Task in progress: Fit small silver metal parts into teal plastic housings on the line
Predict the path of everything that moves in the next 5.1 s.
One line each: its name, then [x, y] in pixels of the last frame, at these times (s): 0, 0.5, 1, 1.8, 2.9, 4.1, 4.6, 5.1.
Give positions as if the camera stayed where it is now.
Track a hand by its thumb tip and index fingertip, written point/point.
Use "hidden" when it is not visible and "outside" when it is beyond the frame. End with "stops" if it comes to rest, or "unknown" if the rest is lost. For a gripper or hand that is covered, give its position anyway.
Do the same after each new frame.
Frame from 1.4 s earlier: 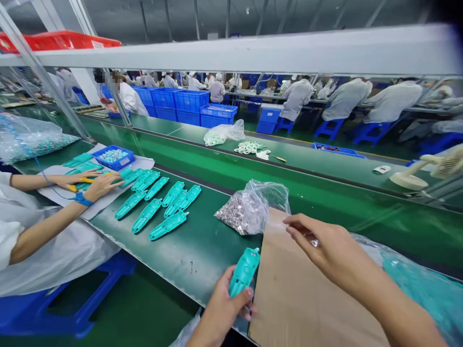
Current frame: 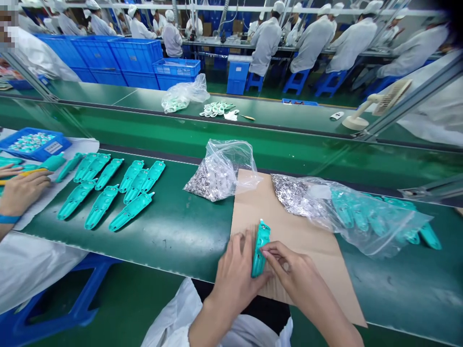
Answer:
left hand: [269, 271]/[253, 230] [267, 287]/[264, 240] [272, 292]/[266, 236] [273, 293]/[263, 238] [273, 293]/[265, 241] [271, 281]/[264, 238] [267, 274]/[264, 237] [265, 267]/[265, 236]
right hand: [265, 251]/[260, 254] [266, 250]/[260, 253] [266, 251]/[263, 256] [265, 251]/[265, 256] [266, 254]/[265, 258] [345, 226]/[334, 211] [301, 197]/[304, 198] [315, 190]/[312, 193]

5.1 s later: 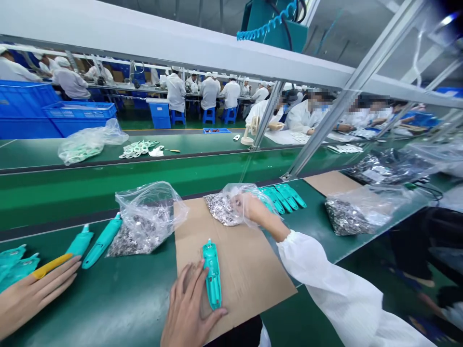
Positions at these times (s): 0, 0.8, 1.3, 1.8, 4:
teal plastic housing: [212, 275] [212, 276] [212, 276] [212, 275] [224, 261]
right hand: [234, 204]/[235, 207] [244, 205]/[242, 206] [247, 209]/[243, 209] [238, 212]/[236, 213] [283, 243]/[265, 247]

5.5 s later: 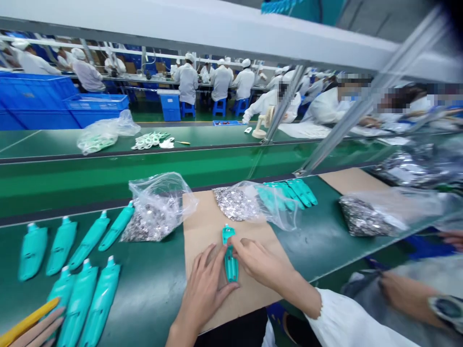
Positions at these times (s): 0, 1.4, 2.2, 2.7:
teal plastic housing: [230, 254] [233, 248] [262, 250] [292, 236]
right hand: [241, 254]/[231, 246] [238, 265]/[240, 238] [267, 262]/[271, 241] [295, 246]/[302, 230]

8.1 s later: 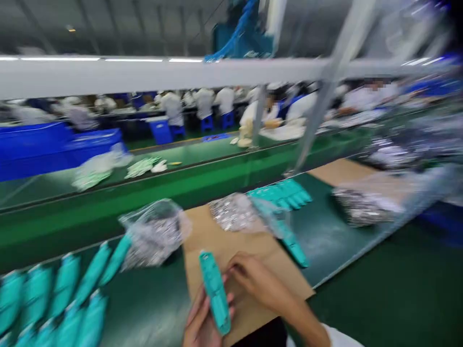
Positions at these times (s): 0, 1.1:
left hand: [211, 292]/[211, 275] [210, 305]/[213, 287]
right hand: [229, 272]/[225, 277] [215, 297]/[212, 306]

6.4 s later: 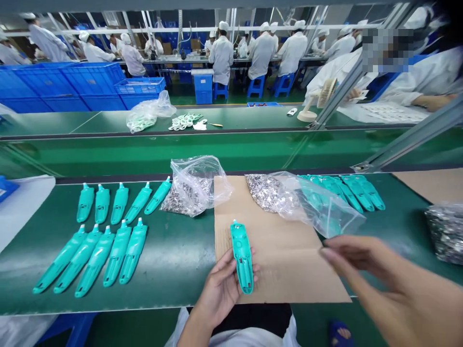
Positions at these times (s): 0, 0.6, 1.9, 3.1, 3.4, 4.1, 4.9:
teal plastic housing: [242, 256] [242, 257] [244, 257] [243, 239] [246, 256] [244, 257] [349, 290]

